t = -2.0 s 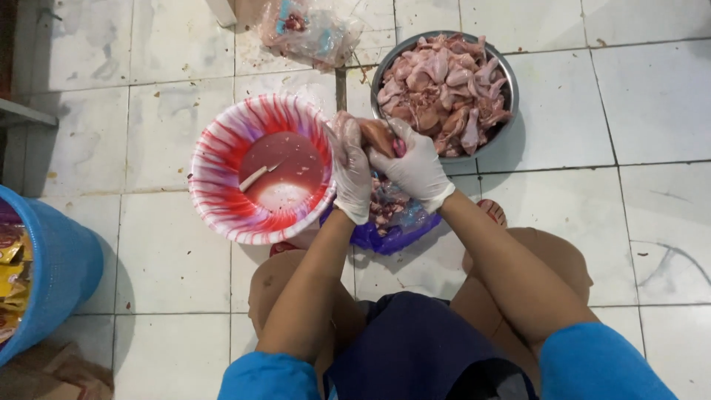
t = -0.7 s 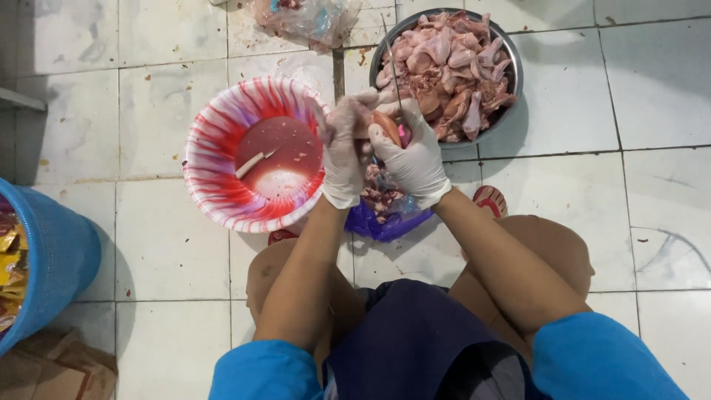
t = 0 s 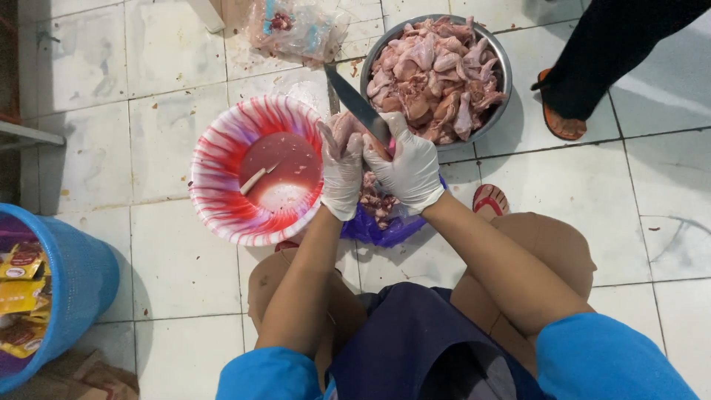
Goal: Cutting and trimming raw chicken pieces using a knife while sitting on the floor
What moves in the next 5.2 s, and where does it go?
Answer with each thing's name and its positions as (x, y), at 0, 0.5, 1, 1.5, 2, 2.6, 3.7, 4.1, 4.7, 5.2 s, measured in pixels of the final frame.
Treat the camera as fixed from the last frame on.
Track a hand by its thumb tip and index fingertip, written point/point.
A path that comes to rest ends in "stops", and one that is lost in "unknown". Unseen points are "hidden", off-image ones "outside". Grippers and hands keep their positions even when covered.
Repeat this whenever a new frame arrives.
large knife with pink handle: (363, 112) (376, 94) (367, 102) (404, 100) (376, 121) (360, 126) (376, 106) (380, 103) (381, 97) (389, 92)
raw chicken wing piece: (351, 131) (359, 114) (355, 124) (380, 117) (355, 121) (377, 159) (378, 134) (375, 132) (375, 128) (378, 125)
left hand: (360, 138)/(345, 121) (357, 126)/(349, 106) (344, 125)/(333, 118) (289, 126)/(313, 133) (354, 123)/(355, 106) (383, 158)/(379, 152) (376, 149)/(367, 129) (390, 154)/(387, 145) (390, 144)/(389, 139) (390, 158)/(378, 131)
right hand: (367, 139)/(381, 120) (373, 132)/(384, 112) (366, 141)/(382, 117) (378, 120)/(389, 116) (364, 142)/(371, 125) (375, 152)/(378, 133) (391, 138)/(394, 132) (388, 135)/(394, 130) (385, 133)/(394, 133) (383, 124)/(394, 121)

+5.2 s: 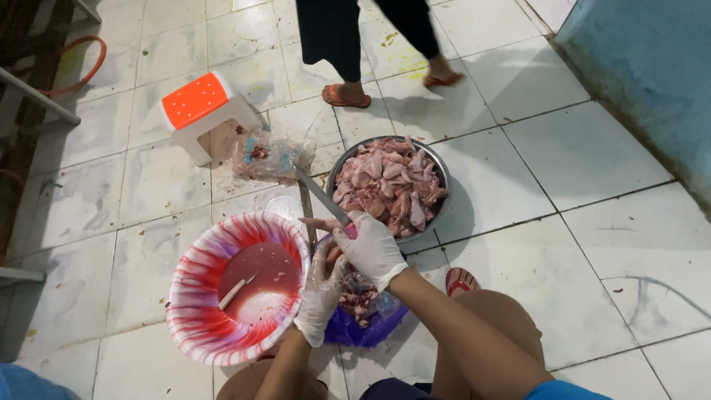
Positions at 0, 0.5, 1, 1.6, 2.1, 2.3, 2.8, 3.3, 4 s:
large knife with pink handle: (332, 206) (327, 215) (337, 211) (331, 244) (331, 208) (344, 205) (337, 219) (340, 232) (338, 223)
raw chicken wing piece: (329, 232) (325, 244) (324, 228) (305, 264) (318, 261) (320, 258) (319, 265) (318, 255) (312, 265)
left hand: (343, 258)/(331, 236) (356, 262)/(337, 236) (324, 246)/(327, 239) (319, 271)/(302, 249) (311, 274)/(301, 260) (312, 275)/(293, 250) (301, 251)/(293, 241) (324, 250)/(299, 237) (278, 243)/(299, 242)
right hand: (330, 231)/(341, 227) (329, 240)/(342, 240) (325, 238)/(334, 233) (308, 250)/(311, 236) (305, 255)/(316, 243) (311, 251)/(323, 238) (317, 249)/(331, 234) (320, 239)/(330, 240) (323, 251)/(331, 255)

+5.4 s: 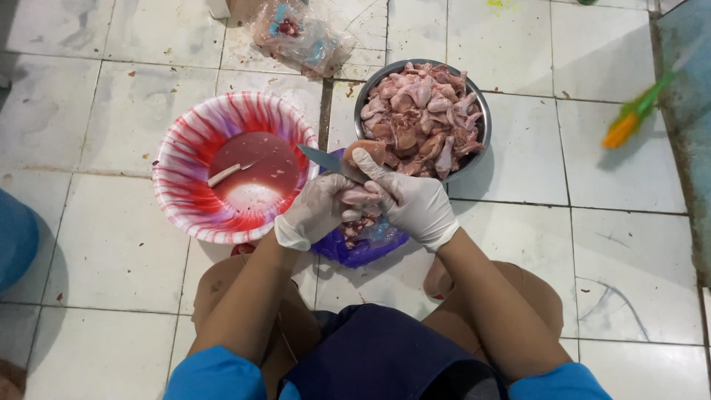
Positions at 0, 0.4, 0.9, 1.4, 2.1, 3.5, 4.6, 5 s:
large knife with pink handle: (347, 170) (345, 162) (347, 150) (389, 124) hidden hidden (377, 143) (337, 188)
raw chicken wing piece: (361, 180) (359, 175) (359, 169) (352, 176) (357, 193) (358, 200) (346, 182) (343, 185)
left hand: (353, 189)/(358, 180) (358, 187)/(364, 177) (352, 176)/(352, 174) (351, 184)/(357, 173) (353, 204)/(360, 172) (351, 209)/(356, 205) (353, 199)/(345, 204) (355, 207)/(365, 202)
right hand: (373, 184)/(361, 160) (365, 176)/(361, 154) (365, 170)/(363, 145) (394, 138)/(394, 121) (362, 161)/(359, 145) (373, 177)/(368, 166) (408, 155)/(379, 163) (370, 199)/(361, 159)

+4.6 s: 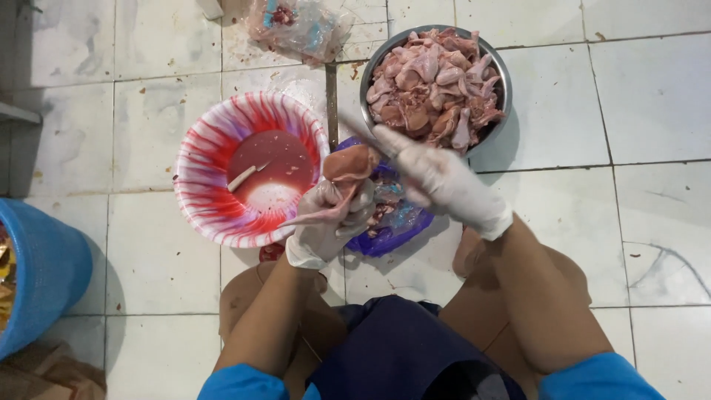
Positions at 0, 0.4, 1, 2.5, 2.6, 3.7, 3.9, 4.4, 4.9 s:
large knife with pink handle: (369, 140) (334, 192) (395, 170) (360, 174) (361, 167) (381, 163) (388, 154) (414, 133) (371, 152)
raw chicken wing piece: (344, 183) (343, 186) (367, 197) (356, 197) (358, 196) (380, 204) (386, 191) (369, 172) (370, 179)
left hand: (353, 201)/(346, 206) (361, 205)/(370, 198) (343, 156)/(381, 182) (382, 200)/(375, 187) (379, 200)/(370, 181) (380, 214)/(385, 178) (377, 199)/(378, 175) (318, 153)/(314, 158) (390, 148)/(385, 173)
right hand: (403, 150)/(376, 159) (369, 200)/(356, 157) (372, 186)/(372, 172) (373, 190)/(377, 166) (374, 183)/(380, 160) (374, 168)/(372, 198) (373, 185)/(388, 192) (377, 177)/(385, 180) (359, 198)/(367, 183)

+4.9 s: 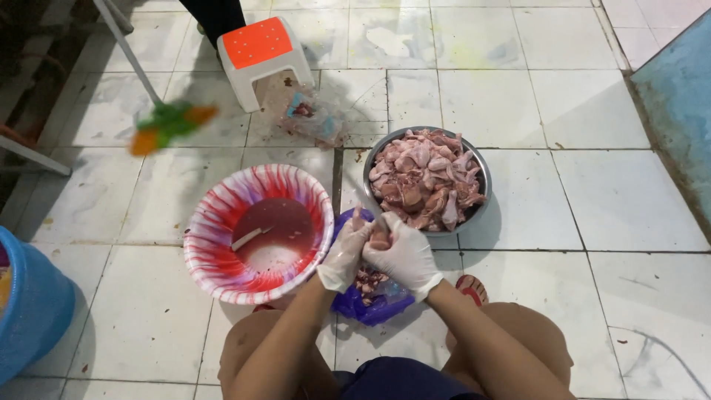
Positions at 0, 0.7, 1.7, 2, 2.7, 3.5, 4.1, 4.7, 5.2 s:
large knife with pink handle: (374, 212) (358, 222) (395, 193) (390, 194) (386, 195) (377, 204) (368, 207) (366, 207) (383, 210)
raw chicken wing piece: (372, 234) (347, 240) (369, 208) (364, 211) (357, 203) (355, 205) (349, 209) (345, 207) (365, 219)
left hand: (390, 210)/(385, 231) (264, 184)/(285, 202) (372, 206)/(360, 189) (341, 184)/(346, 188) (305, 189)/(327, 189) (366, 211)/(347, 196) (365, 210)/(359, 204) (366, 202)/(366, 204) (369, 219)/(375, 209)
right hand: (362, 250)/(369, 237) (352, 243)/(359, 229) (357, 216)/(367, 204) (356, 216)/(369, 203) (377, 212)/(382, 197) (372, 223)/(376, 204) (367, 223)/(372, 202) (366, 222)/(373, 201) (366, 234)/(377, 215)

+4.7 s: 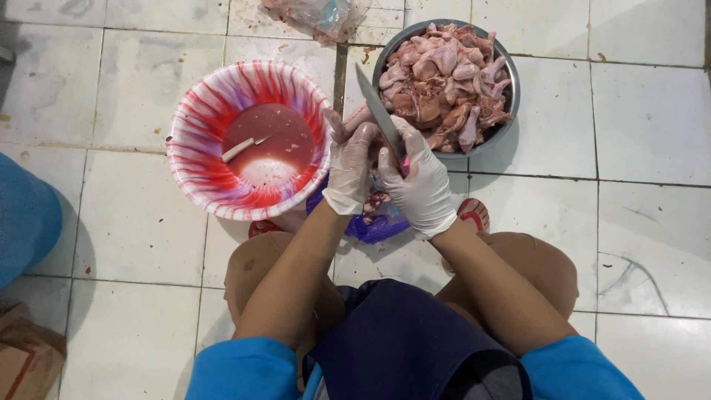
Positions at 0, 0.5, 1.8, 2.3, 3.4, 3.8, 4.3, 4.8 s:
large knife with pink handle: (387, 127) (405, 131) (415, 145) (425, 135) (420, 135) (419, 134) (424, 132) (416, 140)
raw chicken wing piece: (359, 124) (379, 140) (392, 155) (400, 169) (388, 156) (389, 159) (389, 152) (386, 159)
left hand: (384, 119)/(383, 121) (382, 139)/(391, 127) (401, 153)/(383, 131) (398, 174)/(396, 155) (421, 161)/(400, 139) (376, 159)/(378, 138) (406, 159)/(387, 148) (395, 166)/(386, 145)
right hand: (385, 147)/(395, 119) (381, 159)/(396, 137) (391, 166)/(397, 149) (407, 156)/(409, 150) (406, 143)/(401, 153) (408, 142)/(402, 151) (405, 140)/(404, 147) (403, 148)/(400, 156)

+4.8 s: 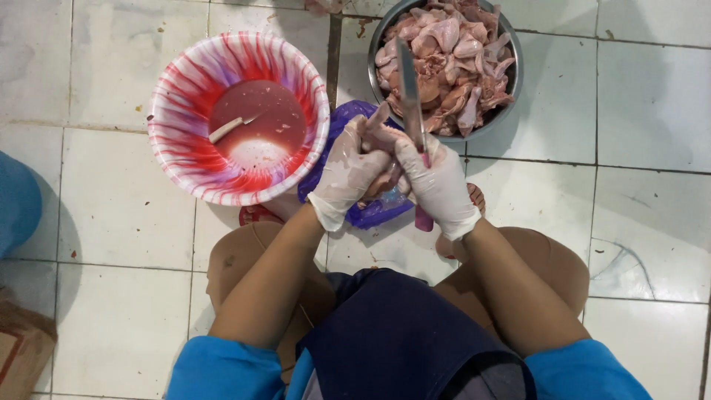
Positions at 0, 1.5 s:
large knife with pink handle: (414, 128) (437, 128)
raw chicken wing piece: (382, 148) (399, 142)
left hand: (392, 155)/(382, 132) (377, 128)/(374, 116)
right hand: (400, 136)/(397, 145) (420, 132)/(414, 144)

